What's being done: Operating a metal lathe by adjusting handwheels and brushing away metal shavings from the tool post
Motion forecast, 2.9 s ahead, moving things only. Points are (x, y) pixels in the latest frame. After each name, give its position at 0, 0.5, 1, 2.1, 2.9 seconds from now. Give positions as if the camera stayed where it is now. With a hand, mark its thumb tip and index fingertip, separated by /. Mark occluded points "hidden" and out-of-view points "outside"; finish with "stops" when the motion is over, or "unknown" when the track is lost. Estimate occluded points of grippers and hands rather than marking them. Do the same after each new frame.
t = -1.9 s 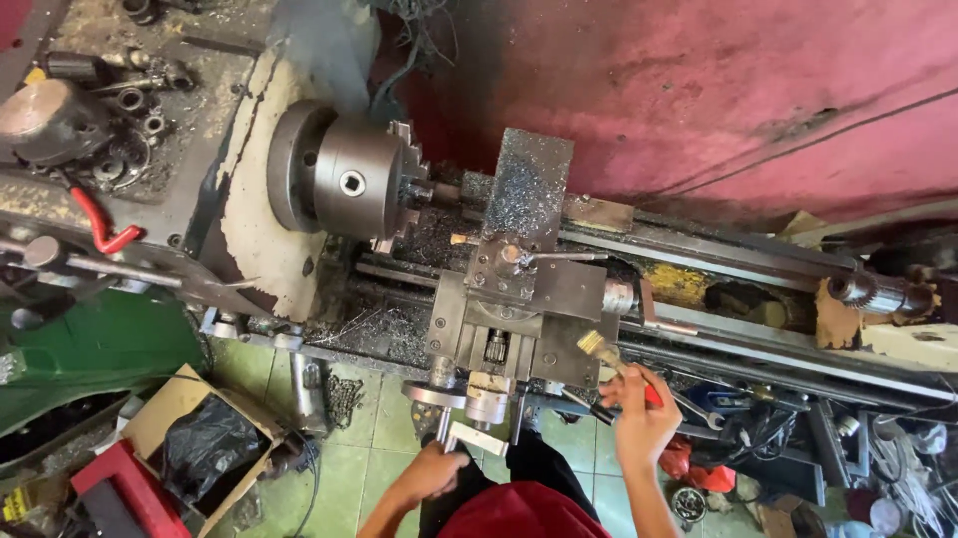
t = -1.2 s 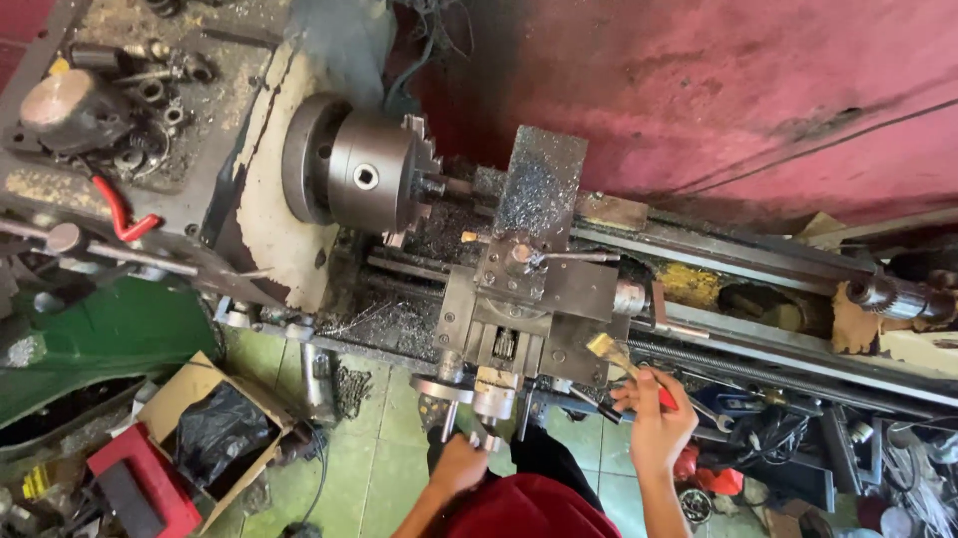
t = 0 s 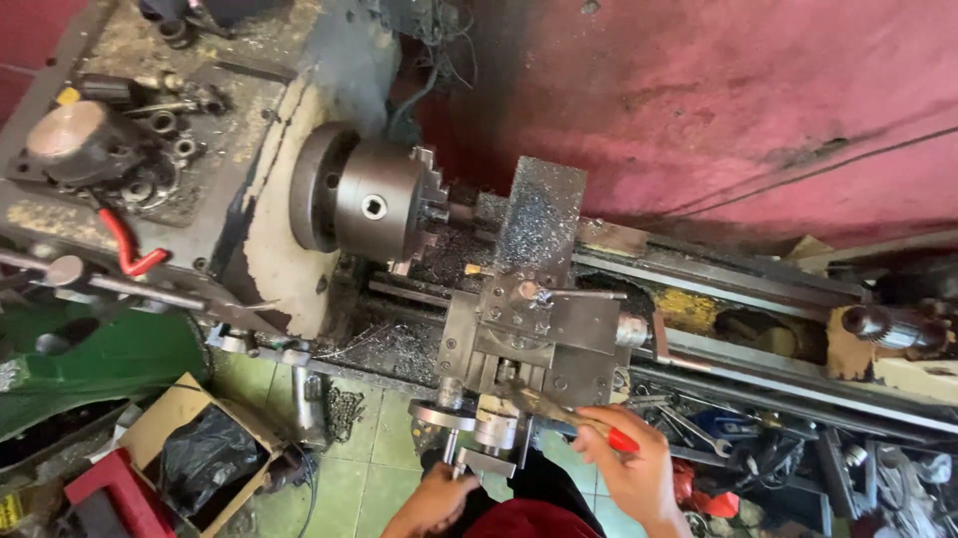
small brush with red-tipped handle: (573, 418) (728, 370) (721, 348) (635, 195) (598, 227)
left hand: (476, 482)/(466, 480) (493, 481)/(483, 499) (476, 466)/(468, 477) (480, 466)/(458, 463) (509, 491)/(493, 493)
right hand: (586, 430)/(579, 414) (728, 380)/(727, 362) (731, 349)/(728, 338) (631, 188)/(629, 189) (596, 224)/(593, 230)

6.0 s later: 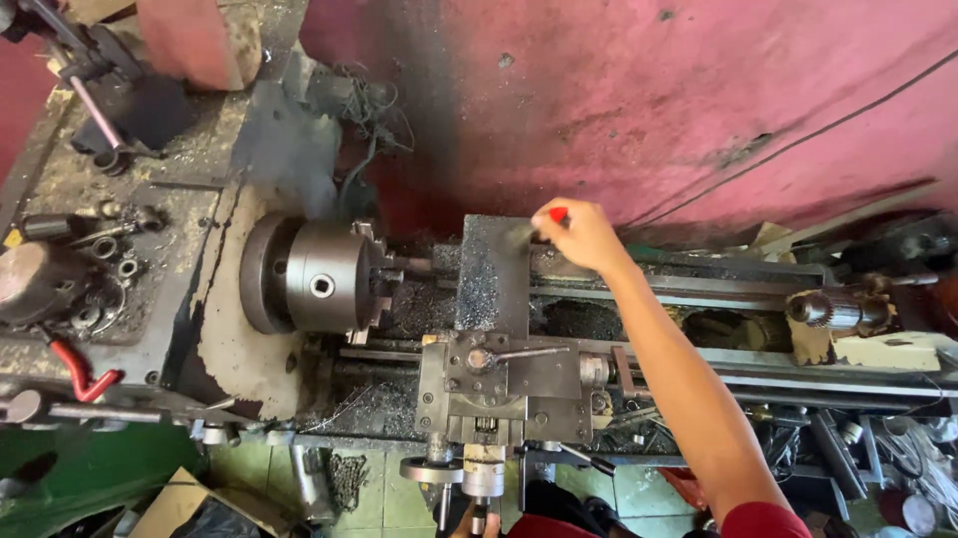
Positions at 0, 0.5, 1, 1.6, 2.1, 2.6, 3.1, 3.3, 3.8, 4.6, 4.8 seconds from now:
small brush with red-tipped handle: (539, 226) (530, 251) (542, 233) (532, 263) (535, 240) (505, 262) (496, 278) (507, 227) (510, 224) (541, 238) (534, 289)
right hand: (534, 223)/(532, 228) (526, 248)/(525, 254) (540, 240)/(537, 231) (535, 256)/(532, 254) (526, 248)/(525, 245) (505, 264)/(503, 263) (493, 276)/(490, 277) (498, 236)/(499, 233) (500, 236)/(498, 233) (541, 242)/(537, 236) (529, 286)/(523, 286)

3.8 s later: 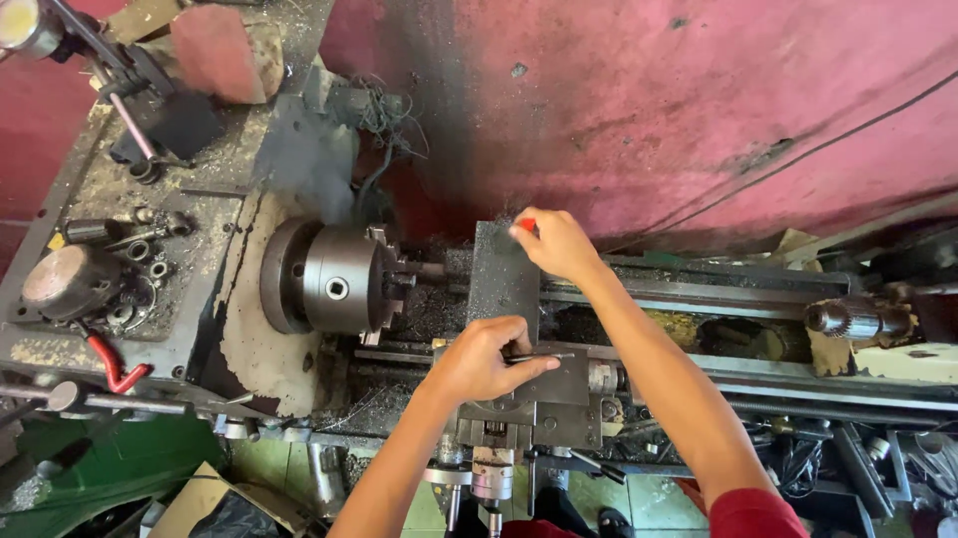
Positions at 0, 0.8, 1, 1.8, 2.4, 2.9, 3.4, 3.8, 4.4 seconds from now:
small brush with red-tipped handle: (519, 229) (550, 243) (542, 294) (545, 281) (572, 297) (584, 294) (582, 222) (563, 218) (565, 193)
right hand: (510, 241)/(508, 238) (550, 248)/(546, 241) (538, 290)/(532, 291) (544, 280)/(540, 278) (575, 291)/(566, 286) (592, 295)/(585, 285) (589, 233)/(586, 225) (565, 222)/(567, 214) (561, 197)/(560, 194)

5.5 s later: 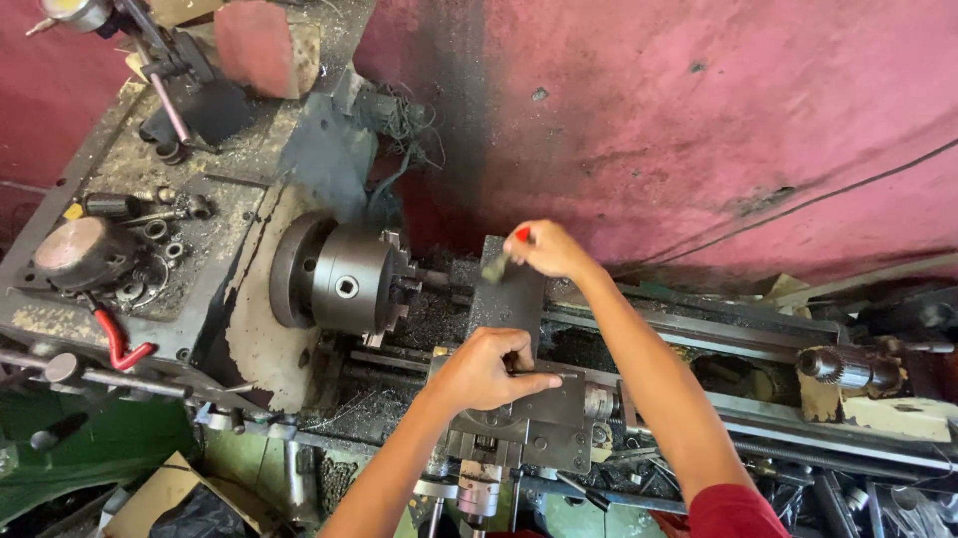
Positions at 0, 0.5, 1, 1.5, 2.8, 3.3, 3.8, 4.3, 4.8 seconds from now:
small brush with red-tipped handle: (507, 251) (513, 209) (494, 213) (490, 247) (497, 275) (491, 303) (516, 275) (500, 303) (536, 266)
left hand: (549, 383)/(524, 373) (548, 383)/(524, 374) (548, 383)/(522, 375) (460, 289)/(466, 298) (417, 225)/(401, 217) stops
right hand: (512, 241)/(510, 242) (514, 216)/(513, 213) (500, 214)/(499, 211) (494, 246)/(488, 236) (495, 281)/(491, 277) (496, 305)/(493, 303) (511, 284)/(509, 279) (508, 302)/(501, 299) (528, 279)/(529, 274)

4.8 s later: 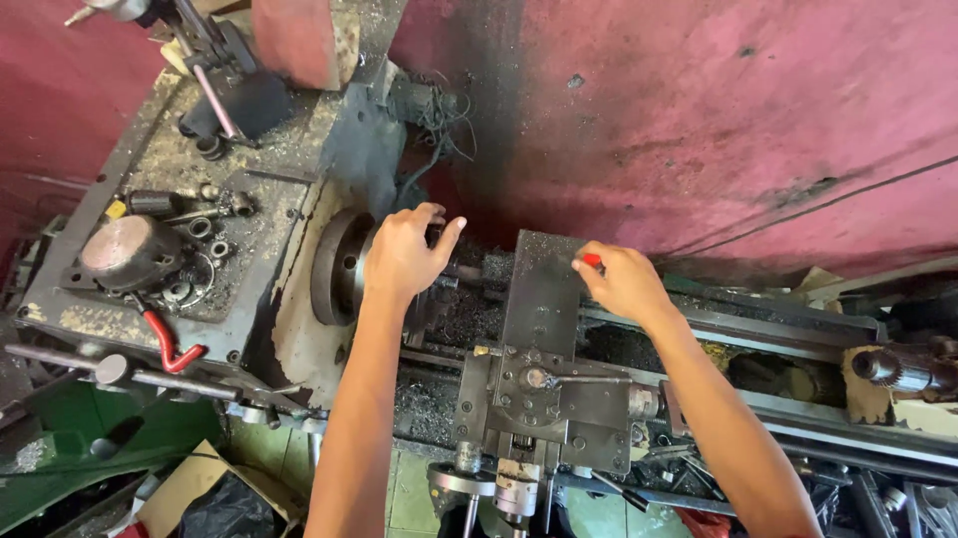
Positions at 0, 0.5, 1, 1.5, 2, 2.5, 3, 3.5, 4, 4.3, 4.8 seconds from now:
small brush with red-tipped handle: (579, 265) (567, 300) (577, 264) (549, 303) (593, 259) (559, 307) (583, 276) (541, 299) (563, 225) (550, 225) (536, 217)
right hand: (571, 278)/(571, 273) (571, 294)/(563, 293) (575, 278)/(567, 275) (553, 299)/(550, 303) (586, 277)/(581, 271) (566, 305)/(556, 306) (576, 288)/(570, 283) (547, 298)/(539, 296) (558, 240)/(559, 235) (552, 231)/(549, 227) (546, 215)/(543, 210)

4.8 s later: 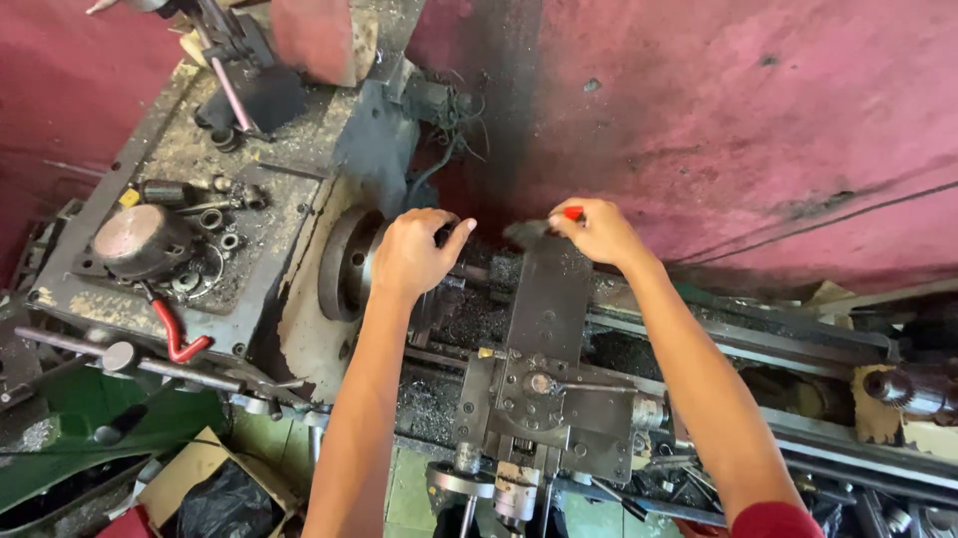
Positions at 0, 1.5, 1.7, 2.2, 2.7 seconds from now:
small brush with red-tipped handle: (546, 224) (589, 244) (609, 224) (615, 252) (661, 266)
right hand: (557, 223)/(553, 217) (598, 235)/(594, 232) (611, 224)/(609, 224) (626, 245)/(620, 240) (650, 277)/(665, 286)

